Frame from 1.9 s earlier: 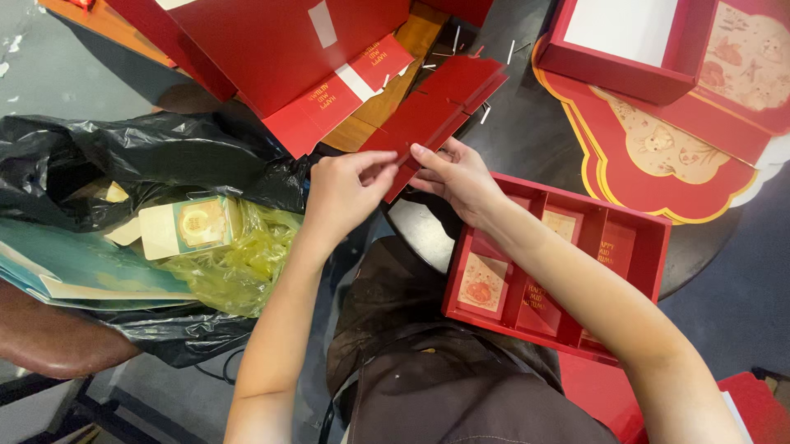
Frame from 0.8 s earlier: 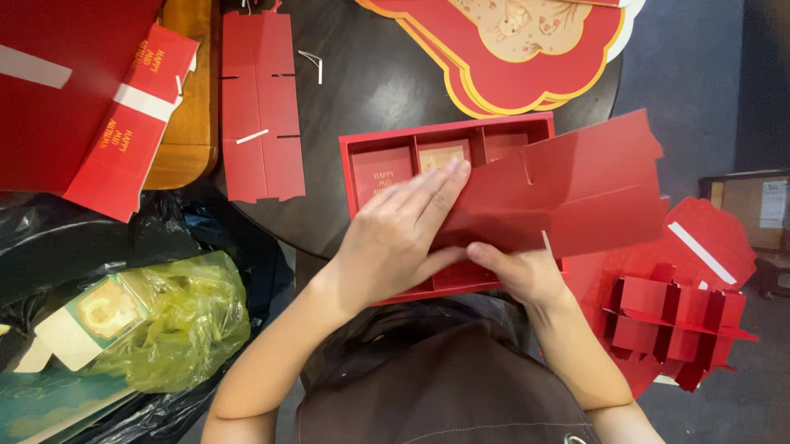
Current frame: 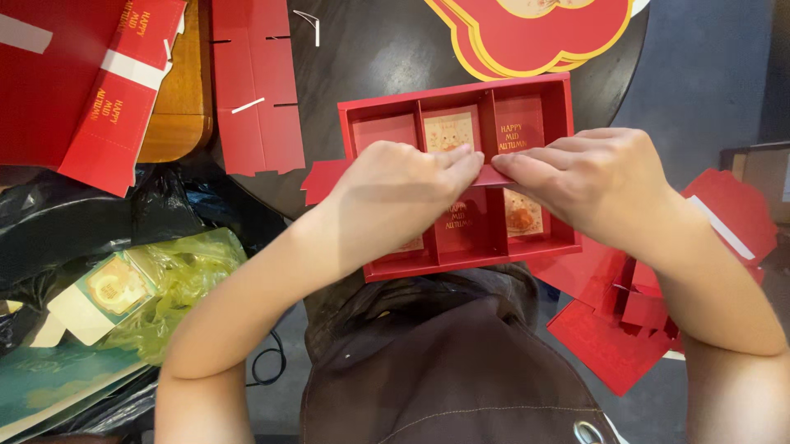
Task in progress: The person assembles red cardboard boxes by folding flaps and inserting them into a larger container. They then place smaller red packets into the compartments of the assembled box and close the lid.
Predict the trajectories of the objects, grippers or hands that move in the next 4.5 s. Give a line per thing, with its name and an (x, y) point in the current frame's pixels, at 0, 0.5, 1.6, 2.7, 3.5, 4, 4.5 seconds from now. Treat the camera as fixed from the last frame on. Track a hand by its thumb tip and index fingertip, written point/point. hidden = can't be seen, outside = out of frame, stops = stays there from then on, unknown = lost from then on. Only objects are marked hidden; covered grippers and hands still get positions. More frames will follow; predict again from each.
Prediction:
red slotted divider strip: (484, 174) (466, 182) (486, 166) (472, 49) (294, 53) (359, 66) (362, 72)
left hand: (450, 185)/(461, 164) (415, 201)/(402, 192) (414, 192)/(403, 178) (403, 163)/(403, 146) (298, 133)/(298, 114) (323, 166)/(317, 147) (332, 169)/(324, 151)
right hand: (520, 184)/(516, 167) (523, 191)/(518, 174) (455, 202)/(466, 190) (442, 153)/(442, 156) (452, 119)/(447, 92) (385, 209)/(379, 165) (379, 174)/(388, 174)

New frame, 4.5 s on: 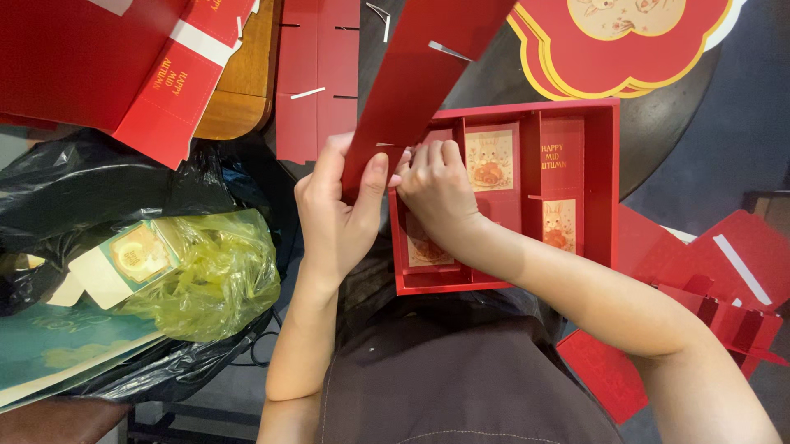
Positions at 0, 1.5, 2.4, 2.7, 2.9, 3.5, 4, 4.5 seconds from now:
red slotted divider strip: (428, 55) (514, 185) (513, 186) (512, 187) (510, 187) (513, 187) stops
left hand: (382, 158)/(375, 137) (444, 203)/(453, 195) (449, 200)/(456, 196) (448, 201)/(453, 198) (443, 200)/(451, 201) (465, 209)/(457, 199) (463, 205)/(459, 200) (460, 204)/(455, 203)
right hand: (414, 163)/(424, 163) (571, 193)/(569, 179) (586, 196)/(554, 180) (579, 199)/(553, 179) (581, 199)/(554, 180) (591, 193)/(561, 177) (578, 195)/(559, 181) (569, 202)/(557, 185)

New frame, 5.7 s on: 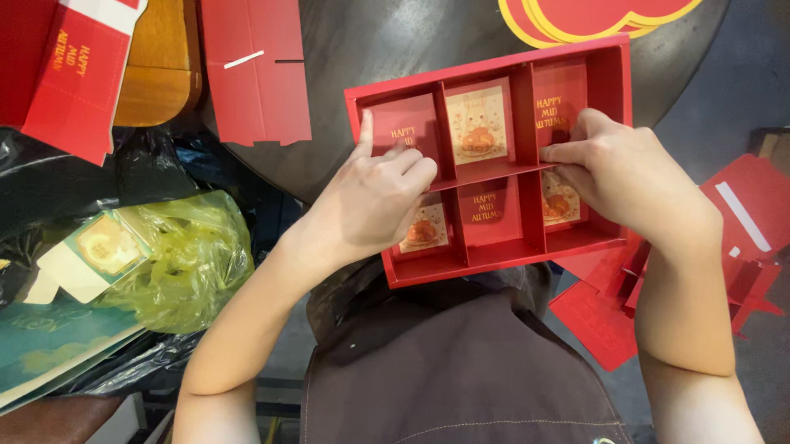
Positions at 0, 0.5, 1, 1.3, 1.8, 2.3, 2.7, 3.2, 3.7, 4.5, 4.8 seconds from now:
red slotted divider strip: (491, 175) (494, 172) (494, 166) (516, 168) (483, 172) (477, 177) (529, 178) (520, 174) (519, 172) (532, 177) (492, 184)
red compartment box tray: (491, 163) (491, 163) (491, 163) (497, 159) (488, 159) (493, 164) (527, 169) (513, 169) (514, 166) (541, 161) (499, 168)
left hand: (416, 189)/(416, 185) (410, 187)/(413, 181) (402, 187)/(404, 180) (481, 226)/(501, 192) (591, 151)/(596, 148) (594, 162)/(602, 141) (409, 216)/(363, 144) (408, 225)/(369, 154) (409, 226)/(371, 156) (379, 207)/(357, 150) (317, 219)/(289, 139)
right hand: (558, 168)/(547, 155) (557, 169)/(550, 152) (567, 171)/(554, 123) (620, 178)/(658, 97) (613, 159)/(649, 104) (602, 178)/(651, 110) (457, 209)/(451, 175) (417, 198)/(410, 189) (412, 194)/(405, 187) (687, 178)/(709, 118) (655, 175)/(675, 103)

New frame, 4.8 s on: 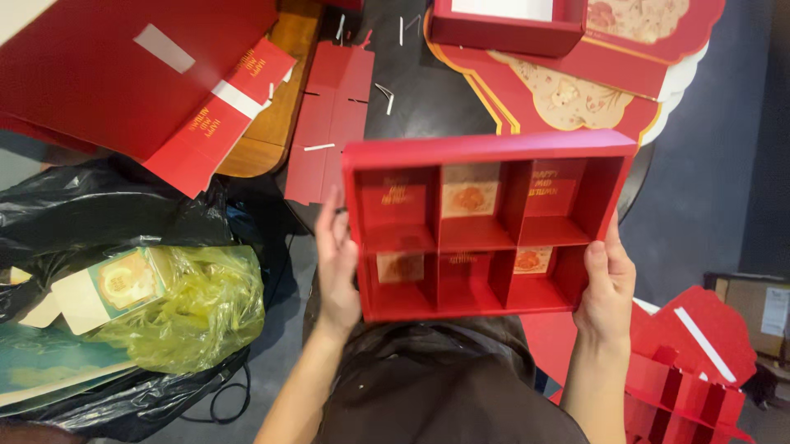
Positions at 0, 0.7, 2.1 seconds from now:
red slotted divider strip: (476, 237) (474, 215) (464, 216)
red compartment box tray: (481, 228) (480, 200) (476, 200)
left hand: (353, 238)/(339, 188) (400, 193)/(394, 156) (383, 199)/(365, 148)
right hand: (589, 241)/(596, 199) (628, 248)/(599, 187) (558, 226)/(584, 183)

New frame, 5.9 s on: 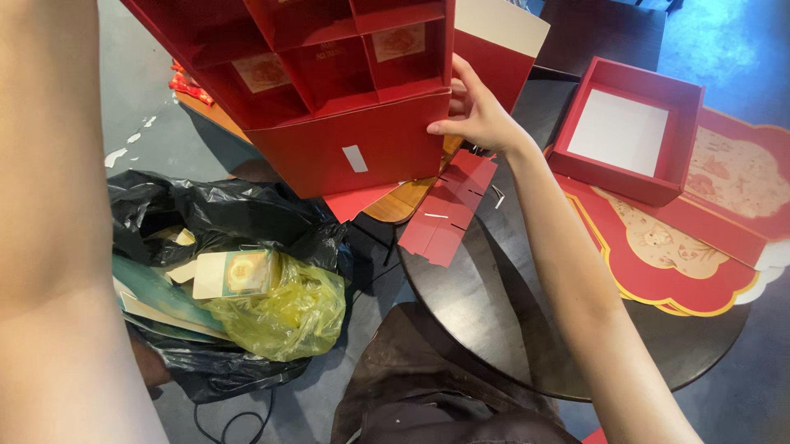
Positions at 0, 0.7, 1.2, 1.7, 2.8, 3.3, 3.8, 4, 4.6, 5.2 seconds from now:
red compartment box tray: hidden hidden (369, 57) (352, 73) (341, 70) (348, 88) (342, 79) (342, 73) (224, 82) (277, 88)
large red box sleeve with white tape: (352, 148) (351, 139) (353, 134) (357, 133) (357, 131) (359, 142) (358, 136) (360, 132) (314, 107) (325, 121)
folded red printed card insert: (358, 201) (358, 201) (358, 201) (358, 201) (358, 201) (358, 201) (358, 201) (358, 201) (376, 156) (403, 196)
right hand: (431, 130)/(439, 46) (434, 119)/(428, 65) (433, 115)/(429, 62) (436, 87)/(433, 40) (444, 63)/(406, 46) (431, 106)/(419, 74) (429, 88)/(424, 74) (432, 80)/(431, 74) (393, 175)/(399, 162) (405, 257)/(387, 235)

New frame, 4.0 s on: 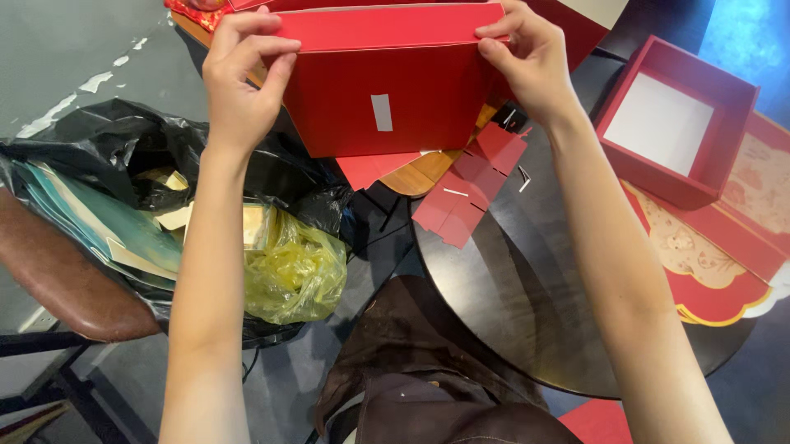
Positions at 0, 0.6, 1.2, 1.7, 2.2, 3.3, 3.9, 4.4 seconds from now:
red compartment box tray: (385, 27) (249, 20) (307, 36) (331, 47) hidden hidden hidden hidden
large red box sleeve with white tape: (385, 99) (338, 65) (347, 83) (344, 90) stops
folded red printed card insert: (373, 169) (398, 127) (425, 173) (532, 300) (526, 291) (564, 319) (537, 318) (530, 365)
left hand: (296, 57)/(287, 35) (268, 57)/(224, 26) (305, 74)/(271, 47) (462, 252)/(460, 231) (498, 309)/(490, 259) (511, 263)/(517, 259) (507, 278)/(516, 274) (510, 322)/(521, 323)
right hand: (484, 48)/(485, 40) (422, 152)/(430, 138) (428, 243)/(413, 219) (507, 384)/(517, 350) (561, 328)/(618, 305) (681, 400)/(645, 352) (636, 374)/(600, 334) (597, 394)/(577, 379)

